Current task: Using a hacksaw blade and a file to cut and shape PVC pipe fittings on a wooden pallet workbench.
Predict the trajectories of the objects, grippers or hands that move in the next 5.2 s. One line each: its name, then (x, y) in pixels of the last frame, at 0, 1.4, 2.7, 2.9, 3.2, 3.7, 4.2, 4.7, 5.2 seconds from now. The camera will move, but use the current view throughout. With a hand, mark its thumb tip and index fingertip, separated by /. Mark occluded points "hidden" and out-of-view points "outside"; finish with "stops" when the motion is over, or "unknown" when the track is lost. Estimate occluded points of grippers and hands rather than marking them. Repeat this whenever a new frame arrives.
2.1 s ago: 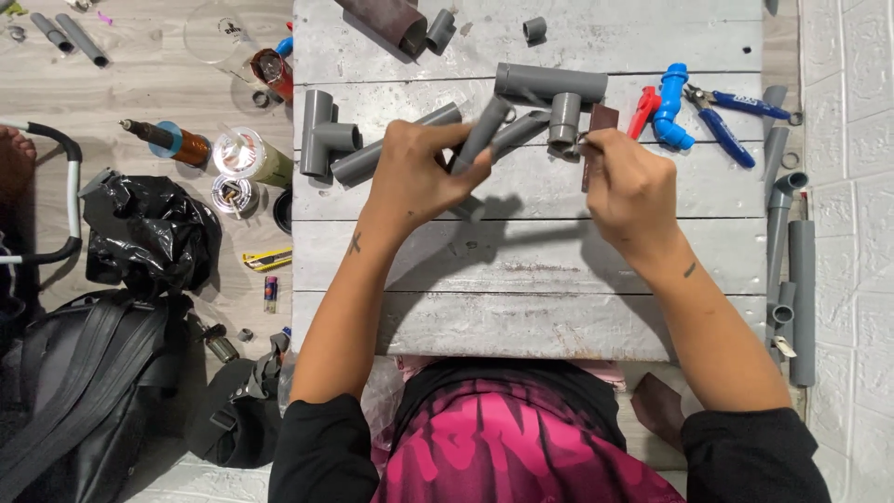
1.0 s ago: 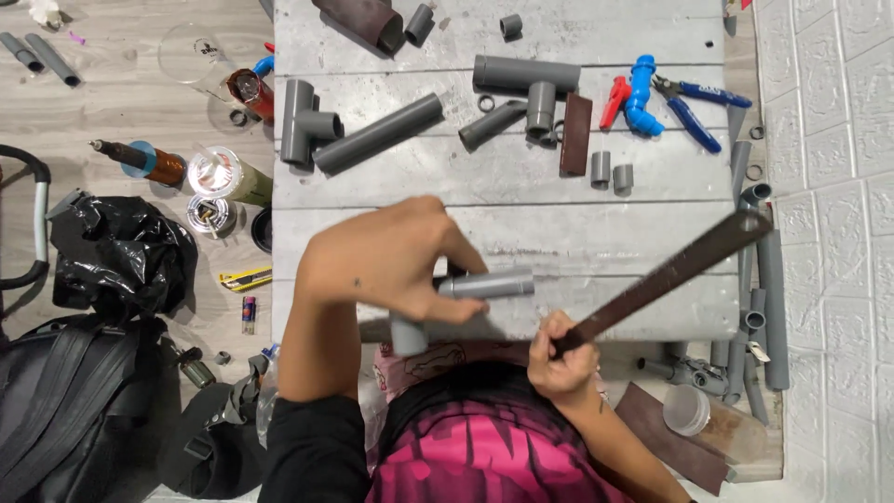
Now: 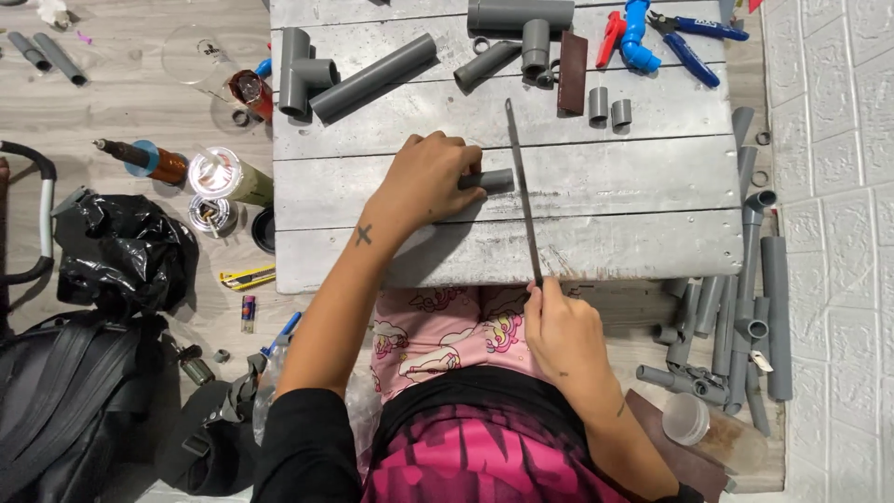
hacksaw blade with black handle: (524, 196) (513, 203) (508, 160) (510, 196) (499, 187) (510, 193) (512, 198) (509, 172) (507, 167)
left hand: (474, 193)/(472, 174) (494, 191)/(493, 169) stops
right hand: (537, 292)/(538, 299) (519, 302)/(528, 299) (516, 250)/(521, 257) (513, 294)/(523, 300) (506, 285)/(513, 287) (518, 290)/(526, 299) (518, 297)/(527, 296) (516, 268)/(524, 277) (515, 265)/(520, 277)

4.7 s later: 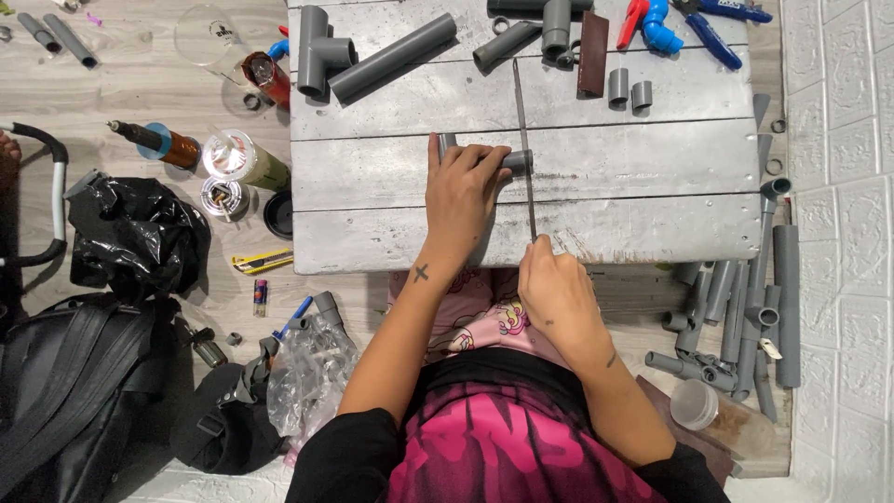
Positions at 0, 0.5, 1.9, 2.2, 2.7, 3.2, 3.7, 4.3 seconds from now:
hacksaw blade with black handle: (525, 151) (523, 147) (523, 157) (528, 190) (526, 190) (520, 141) (524, 167) (527, 178)
right hand: (533, 247)/(539, 257) (531, 244)/(536, 257) (533, 254)/(533, 262) (537, 287)/(545, 291) (530, 291)/(543, 287) (526, 234)/(532, 246) (538, 264)/(543, 274) (536, 272)/(542, 287)

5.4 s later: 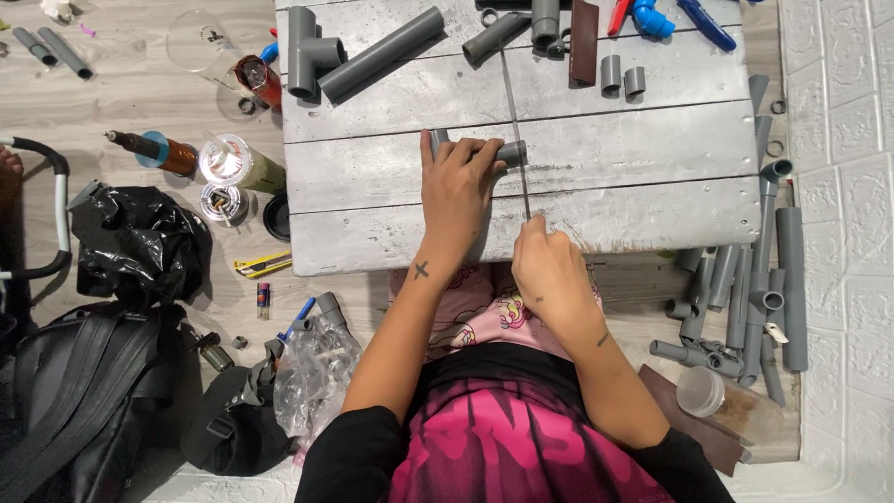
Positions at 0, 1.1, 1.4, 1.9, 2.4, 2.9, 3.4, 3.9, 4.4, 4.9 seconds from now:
hacksaw blade with black handle: (514, 134) (512, 138) (525, 138) (665, 201) (637, 104) outside (522, 51) (525, 162) (542, 205) (553, 216)
left hand: (507, 160)/(502, 140) (506, 160)/(499, 141) (504, 160)/(498, 139) (502, 165)/(498, 140) (501, 173)/(496, 147) (306, 24)/outside (382, 69)/(370, 67) (411, 167)/(421, 161) (452, 190)/(454, 186) (468, 193)/(481, 191)
right hand: (529, 229)/(537, 234) (553, 231)/(553, 233) (557, 227)/(569, 243) (698, 292)/(716, 270) (785, 191)/(796, 172) outside (688, 19)/(700, 13) (657, 128)/(631, 131) (667, 145)/(641, 154) (677, 136)/(647, 153)

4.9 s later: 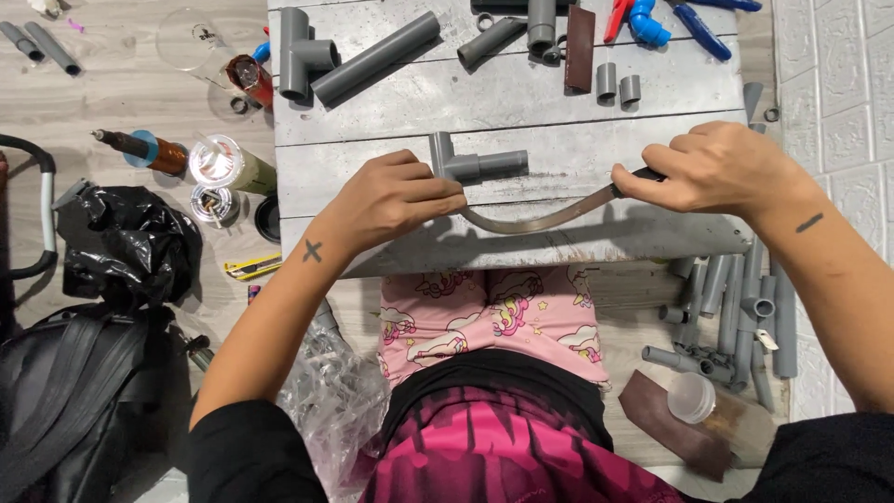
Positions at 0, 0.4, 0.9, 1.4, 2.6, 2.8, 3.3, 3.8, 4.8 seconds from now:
hacksaw blade with black handle: (534, 226) (538, 232) (534, 179) (496, 185) (497, 131) (497, 131) (513, 161) (501, 114) (512, 156)
left hand: (449, 203)/(462, 201) (464, 203)/(472, 201) (414, 148)/(426, 168) (402, 61)/(393, 15) (476, 116)/(410, 80) (472, 122)/(404, 99) unknown
right hand: (656, 148)/(627, 164) (644, 152)/(618, 168) (655, 145)/(654, 153) (561, 228)/(565, 216) (545, 242)/(552, 211) (538, 243)/(548, 210) (529, 242)/(533, 216) (524, 245)/(527, 215) (534, 252)/(535, 261)

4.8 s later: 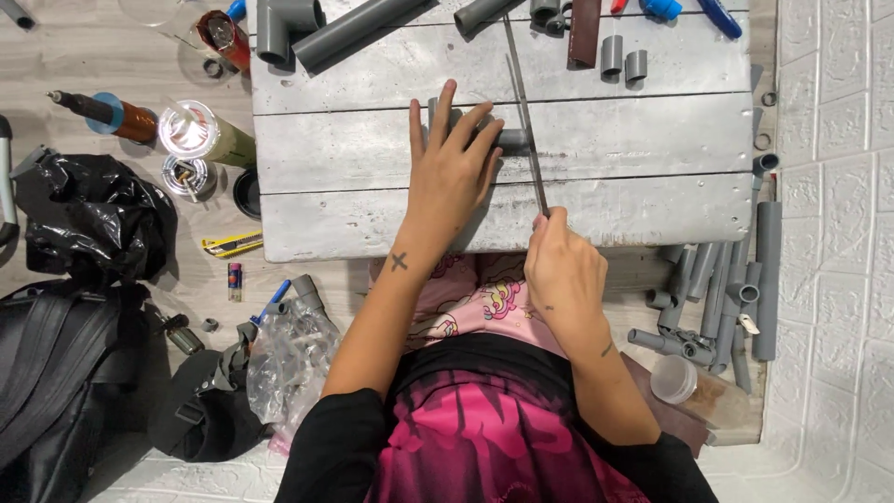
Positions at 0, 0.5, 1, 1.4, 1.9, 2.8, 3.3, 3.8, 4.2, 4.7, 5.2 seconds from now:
gray PVC tee with inserted pipe: (472, 141) (457, 140) (456, 142) (458, 150) (448, 149) (459, 133) (433, 147) (434, 145) (435, 149) (454, 152) (449, 147)
hacksaw blade with black handle: (525, 117) (508, 116) (507, 117) (518, 104) (501, 94) (509, 129) (476, 118) (494, 182) (478, 115) (500, 118) (502, 177)
left hand: (499, 143)/(499, 121) (488, 144)/(484, 121) (485, 143)/(484, 120) (498, 149)/(485, 127) (484, 141)/(473, 118) (493, 138)/(484, 121) (465, 152)/(457, 134) (465, 147)/(458, 131) (466, 153)/(460, 134) (485, 158)/(477, 139) (479, 152)/(471, 137)
right hand: (541, 219)/(542, 229) (529, 220)/(530, 225) (528, 221)/(539, 216) (535, 203)/(554, 217) (522, 196)/(541, 209) (525, 229)/(537, 243) (493, 211)/(507, 227) (512, 284)/(529, 300) (492, 204)/(508, 221) (506, 208)/(520, 226) (517, 282)/(534, 296)

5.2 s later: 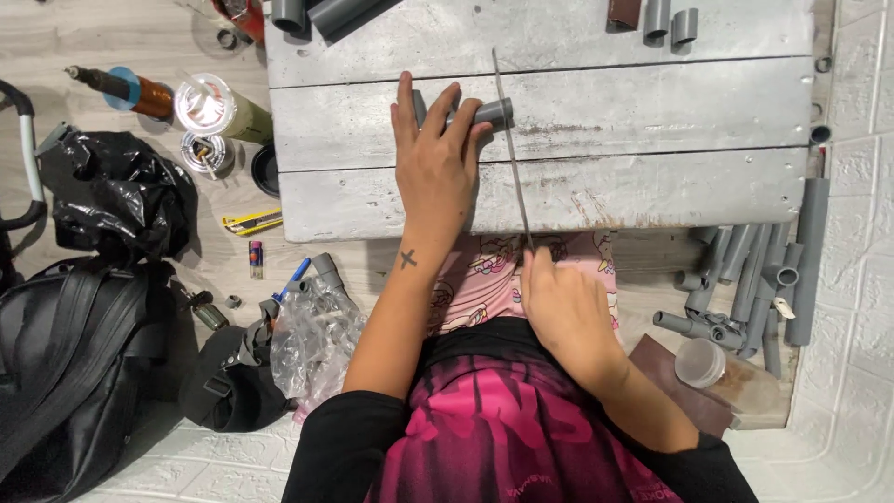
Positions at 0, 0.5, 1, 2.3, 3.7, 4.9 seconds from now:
gray PVC tee with inserted pipe: (454, 119) (455, 119) (452, 118) (452, 110) (449, 106) (437, 90)
hacksaw blade with black handle: (511, 148) (500, 84) (509, 133) (504, 107) (503, 120) (581, 49)
left hand: (487, 122)/(477, 106) (487, 122)/(479, 103) (486, 122)/(479, 102) (488, 117)/(473, 100) (484, 112)/(470, 98) (447, 106)/(437, 65)
right hand: (528, 260)/(546, 273) (517, 185)/(533, 203) (528, 239)/(543, 253) (524, 221)/(536, 236) (520, 231)/(536, 246) (608, 180)/(605, 180)

